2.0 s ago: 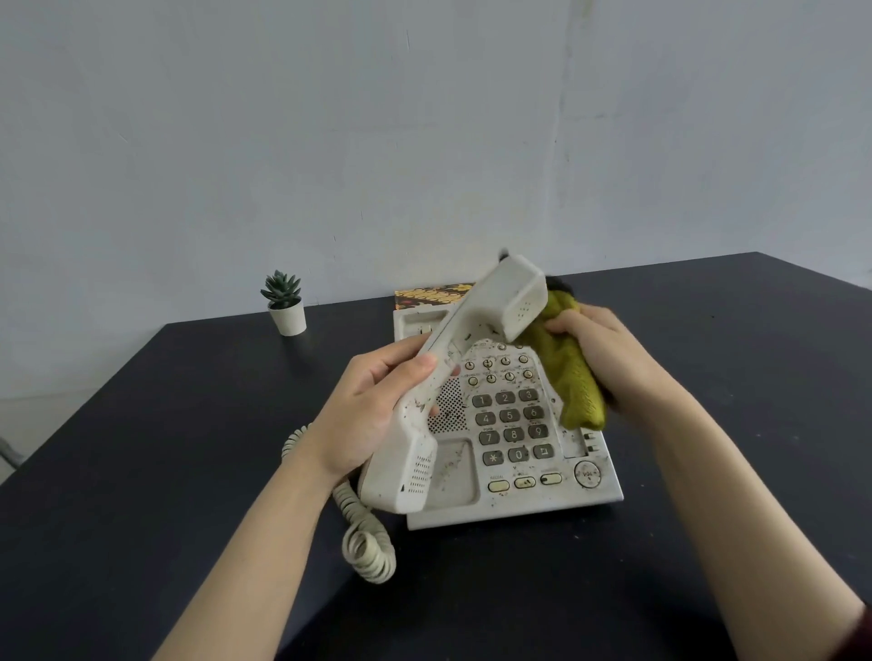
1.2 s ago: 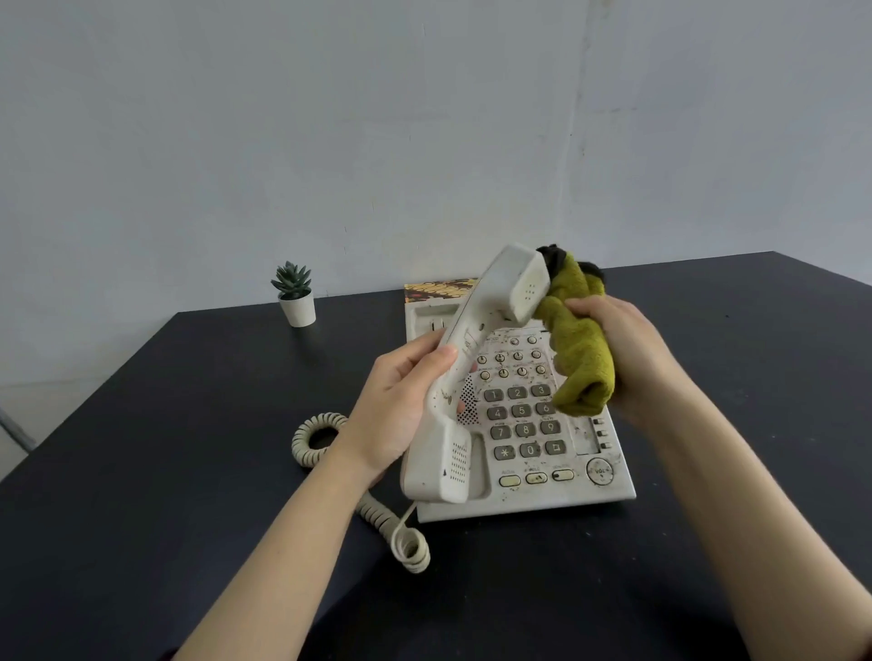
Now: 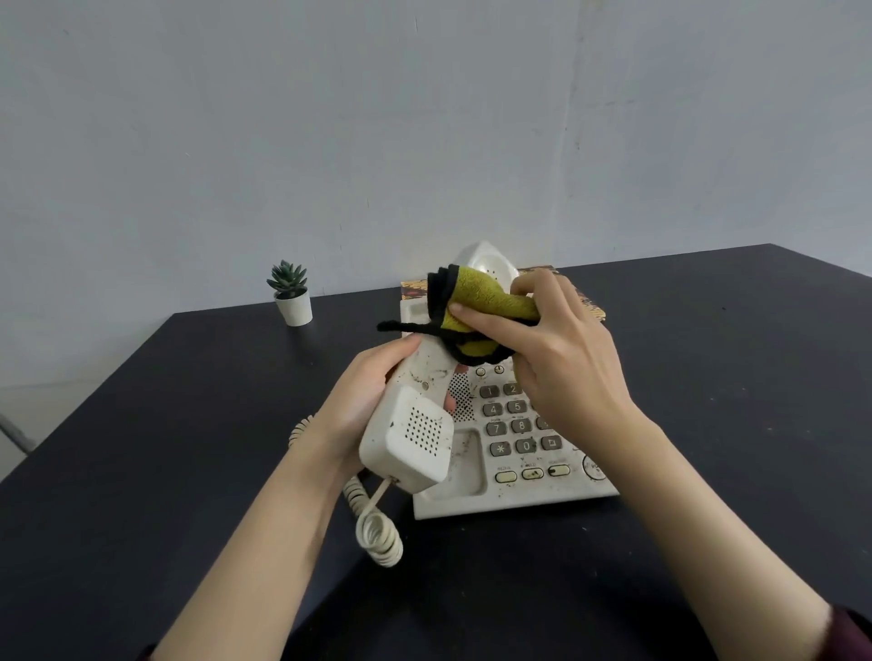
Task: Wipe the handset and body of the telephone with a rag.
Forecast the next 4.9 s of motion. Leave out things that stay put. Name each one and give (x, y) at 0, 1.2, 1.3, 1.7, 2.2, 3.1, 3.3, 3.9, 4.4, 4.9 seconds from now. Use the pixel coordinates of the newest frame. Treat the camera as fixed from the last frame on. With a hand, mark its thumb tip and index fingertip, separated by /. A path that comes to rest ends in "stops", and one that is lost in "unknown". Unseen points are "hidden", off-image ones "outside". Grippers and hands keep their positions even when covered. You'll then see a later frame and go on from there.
white telephone handset: (436, 361) (413, 341) (428, 350) (452, 372) (430, 360) (421, 330) (410, 338) (410, 329) (412, 335) (428, 339)
yellow-green rag with black trim: (480, 309) (526, 310) (552, 294) (524, 314) (465, 335) (464, 400) (490, 376) (511, 337) (481, 398) (481, 383)
left hand: (424, 337)/(459, 361) (397, 322)/(439, 333) (412, 330)/(454, 348) (440, 348)/(475, 372) (413, 326)/(456, 350) (410, 324)/(438, 339) (403, 310)/(430, 321) (383, 313)/(430, 326) (379, 327)/(418, 326) (399, 325)/(438, 334)
right hand: (530, 326)/(465, 297) (552, 314)/(518, 264) (573, 287)/(560, 234) (532, 306)/(523, 254) (480, 358)/(450, 291) (466, 380)/(410, 359) (496, 349)/(446, 336) (524, 316)/(483, 287) (473, 367)/(450, 383) (473, 354)/(465, 374)

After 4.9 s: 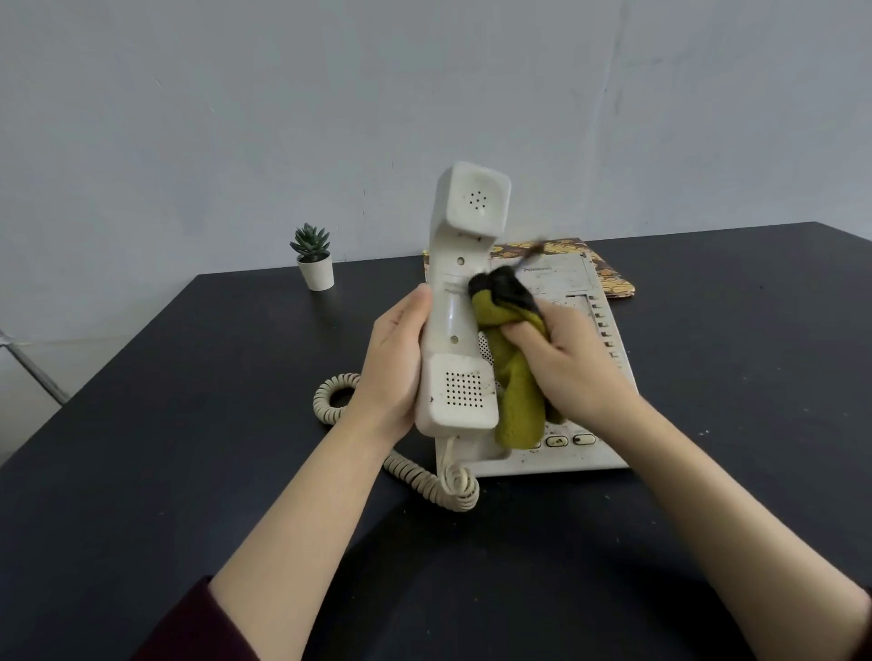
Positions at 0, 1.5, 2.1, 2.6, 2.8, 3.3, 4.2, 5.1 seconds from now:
white telephone handset: (456, 303) (437, 295) (444, 297) (451, 320) (453, 293) (442, 297) (452, 302) (416, 293)
yellow-green rag with black trim: (510, 348) (503, 361) (526, 358) (486, 333) (484, 355) (522, 326) (520, 318) (462, 404)
left hand: (427, 287)/(466, 298) (409, 278)/(445, 289) (415, 283)/(454, 285) (432, 293)/(457, 299) (431, 285)/(461, 293) (416, 280)/(455, 282) (426, 290)/(465, 292) (394, 271)/(430, 285)
right hand: (503, 318)/(494, 338) (513, 350)/(467, 344) (526, 323)/(479, 322) (499, 339)/(458, 281) (497, 354)/(435, 327) (534, 316)/(487, 298) (540, 312)/(493, 271) (468, 390)/(408, 386)

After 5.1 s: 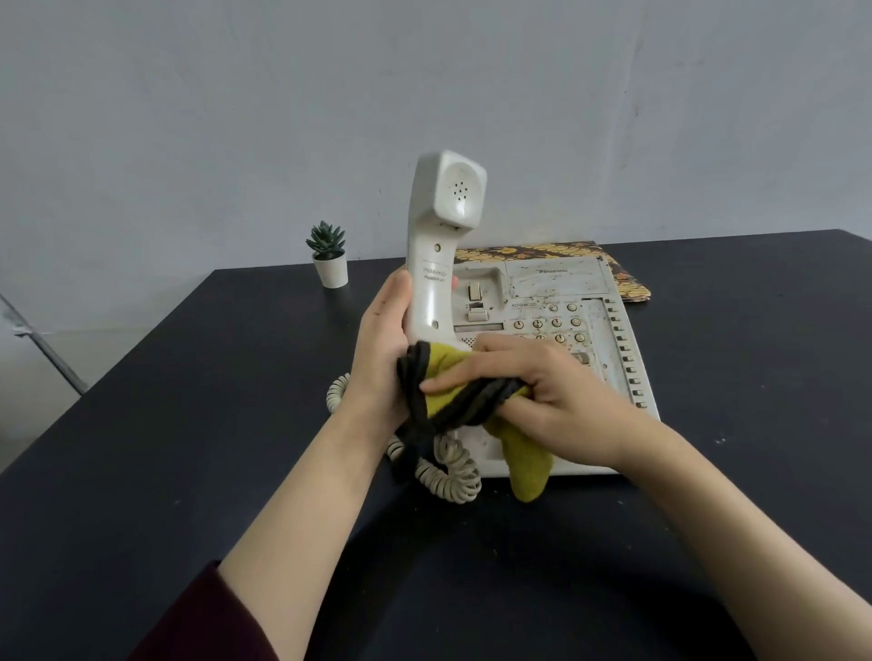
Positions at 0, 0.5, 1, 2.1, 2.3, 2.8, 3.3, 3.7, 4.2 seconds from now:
white telephone handset: (432, 292) (424, 294) (387, 281) (444, 287) (445, 289) (479, 301) (478, 301) (442, 289) (407, 282)
yellow-green rag with black trim: (477, 403) (470, 391) (520, 370) (512, 331) (517, 366) (519, 380) (518, 384) (535, 371) (549, 395)
left hand: (411, 269)/(446, 284) (408, 275)/(422, 264) (363, 274)/(379, 265) (419, 282)/(454, 280) (413, 279)/(453, 276) (449, 291)/(485, 287) (455, 289)/(483, 283) (412, 283)/(449, 273) (379, 282)/(417, 273)
right hand: (483, 390)/(424, 383) (502, 389)/(429, 372) (543, 359)/(490, 363) (533, 332)/(480, 285) (526, 348)/(467, 328) (521, 354)/(465, 343) (513, 353)/(463, 347) (524, 344)/(524, 363) (532, 360)/(508, 377)

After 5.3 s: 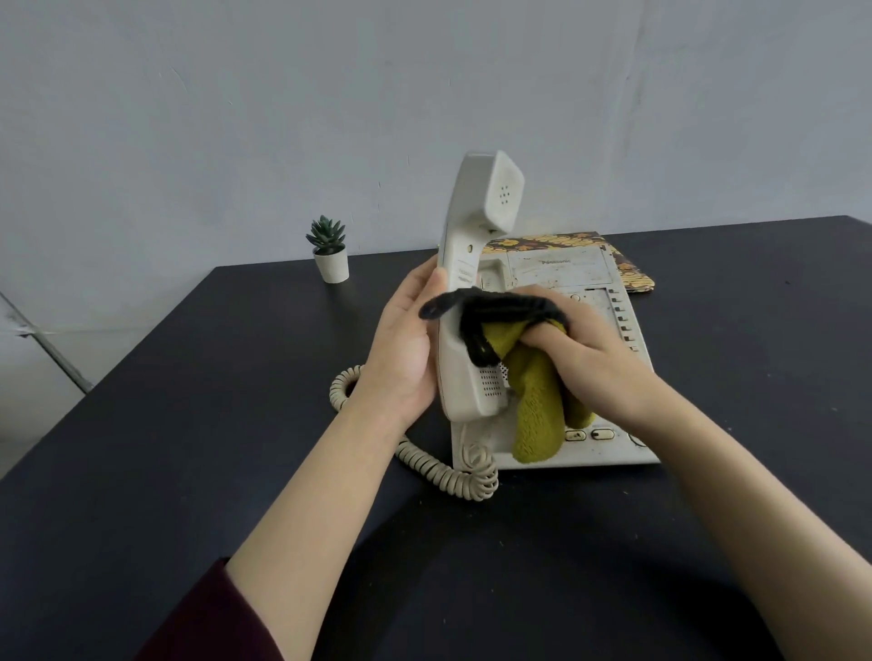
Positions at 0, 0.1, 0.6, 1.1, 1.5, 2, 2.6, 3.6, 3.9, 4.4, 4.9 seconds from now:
white telephone handset: (462, 281) (460, 284) (463, 287) (461, 283) (442, 282) (440, 281) (394, 279) (472, 301) (466, 302) (476, 310) (475, 306)
yellow-green rag with black trim: (523, 360) (522, 363) (528, 363) (545, 345) (509, 432) (522, 368) (490, 425) (544, 331) (554, 370) (537, 310) (559, 304)
left hand: (444, 271)/(459, 263) (442, 276)/(457, 263) (441, 274)/(459, 260) (436, 277)/(455, 270) (413, 270)/(445, 270) (417, 273)/(457, 264) (379, 281)/(417, 267) (455, 292)/(481, 285) (439, 282)/(468, 277) (468, 288)/(481, 275) (475, 283)/(490, 270)
right hand: (516, 321)/(483, 310) (515, 332)/(473, 318) (529, 334)/(477, 324) (546, 312)/(496, 298) (505, 400)/(450, 411) (524, 338)/(474, 334) (478, 403)/(426, 376) (550, 302)/(508, 267) (542, 331)/(514, 348) (554, 317)/(512, 263) (581, 297)/(538, 263)

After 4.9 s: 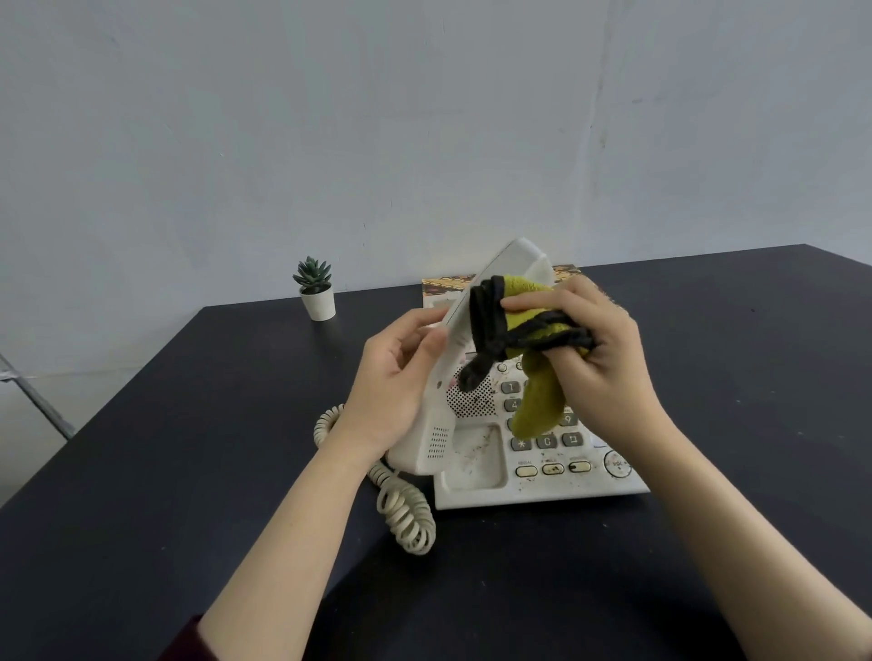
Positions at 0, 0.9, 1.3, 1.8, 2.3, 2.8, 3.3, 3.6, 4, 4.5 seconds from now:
white telephone handset: (451, 346) (457, 361) (451, 359) (449, 358) (459, 357) (445, 346) (445, 339) (411, 322) (397, 316) (416, 325)
yellow-green rag with black trim: (527, 343) (570, 336) (523, 363) (572, 332) (550, 351) (516, 391) (525, 415) (520, 427) (520, 387) (522, 379)
left hand: (449, 325)/(464, 311) (444, 336)/(457, 332) (448, 337)/(456, 327) (450, 338)/(460, 324) (439, 332)/(459, 334) (424, 326)/(449, 330) (419, 321)/(449, 320) (386, 312)/(417, 312) (373, 305)/(403, 307) (400, 313)/(433, 317)
right hand: (548, 337)/(506, 306) (588, 306)/(558, 292) (530, 347)/(491, 323) (587, 302)/(557, 287) (539, 328)/(533, 347) (504, 361)/(478, 356) (496, 382)/(473, 392) (505, 399)/(490, 414) (508, 358)/(484, 361) (522, 345)/(493, 341)

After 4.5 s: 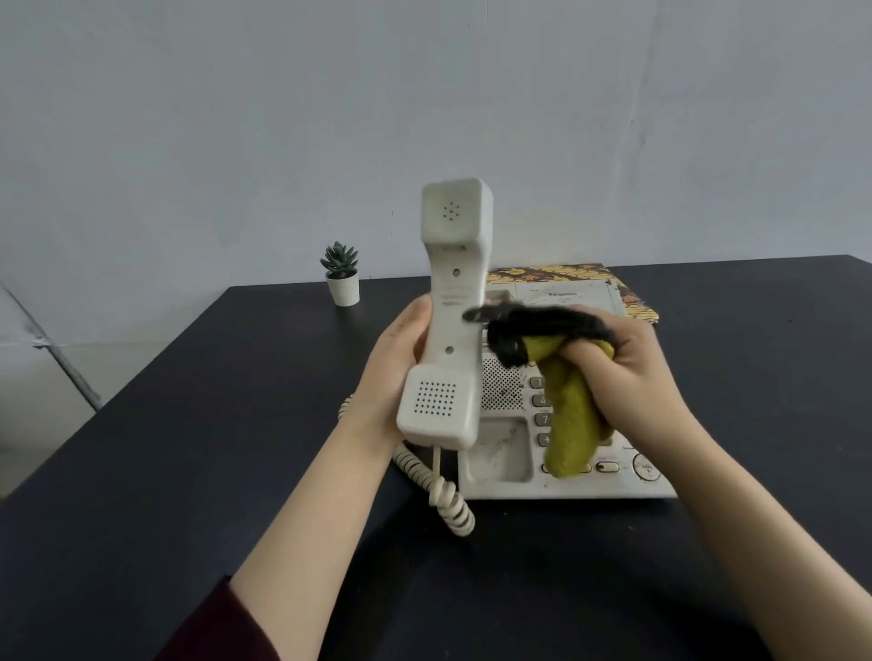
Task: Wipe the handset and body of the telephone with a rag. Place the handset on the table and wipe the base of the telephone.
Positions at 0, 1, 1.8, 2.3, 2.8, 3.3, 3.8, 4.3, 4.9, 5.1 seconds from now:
white telephone handset: (454, 312) (403, 337) (334, 377) (325, 380) (330, 389) stops
yellow-green rag with black trim: (559, 373) (578, 367) (582, 354) (577, 358) (558, 367) (590, 296) (527, 292) (487, 304) (527, 303) (505, 318)
left hand: (433, 301)/(466, 306) (379, 326)/(400, 329) (323, 366)/(335, 375) (320, 371)/(323, 375) (306, 372)/(317, 368) (378, 287)/(392, 276) (452, 311)/(475, 310) (454, 323)/(470, 316) (454, 326)/(468, 307) (453, 325)/(462, 311)
right hand: (558, 339)/(532, 332) (550, 337)/(542, 347) (564, 313)/(556, 323) (559, 318)/(551, 325) (544, 326)/(544, 335) (576, 248)/(568, 264) (493, 259)/(485, 260) (493, 298)/(451, 287) (501, 274)/(488, 280) (499, 296)/(463, 287)

